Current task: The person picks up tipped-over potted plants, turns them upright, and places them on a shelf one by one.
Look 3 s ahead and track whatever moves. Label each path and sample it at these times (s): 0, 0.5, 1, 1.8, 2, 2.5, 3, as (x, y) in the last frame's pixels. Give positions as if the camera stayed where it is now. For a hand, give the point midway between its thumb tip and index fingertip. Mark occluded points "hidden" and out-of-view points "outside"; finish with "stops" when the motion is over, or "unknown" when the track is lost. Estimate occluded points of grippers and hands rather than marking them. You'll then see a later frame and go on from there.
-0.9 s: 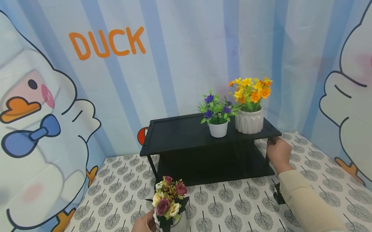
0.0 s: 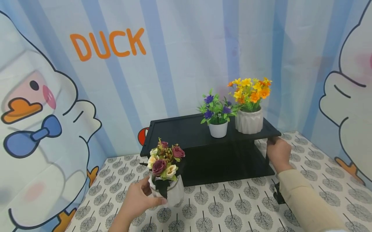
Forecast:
white ribbed pot of mauve and cream roses: (166, 175) (156, 145) (154, 129) (161, 123) (163, 122) (167, 121) (168, 121)
left hand: (161, 179) (155, 156) (159, 142) (164, 136) (165, 136) (171, 131) (172, 132)

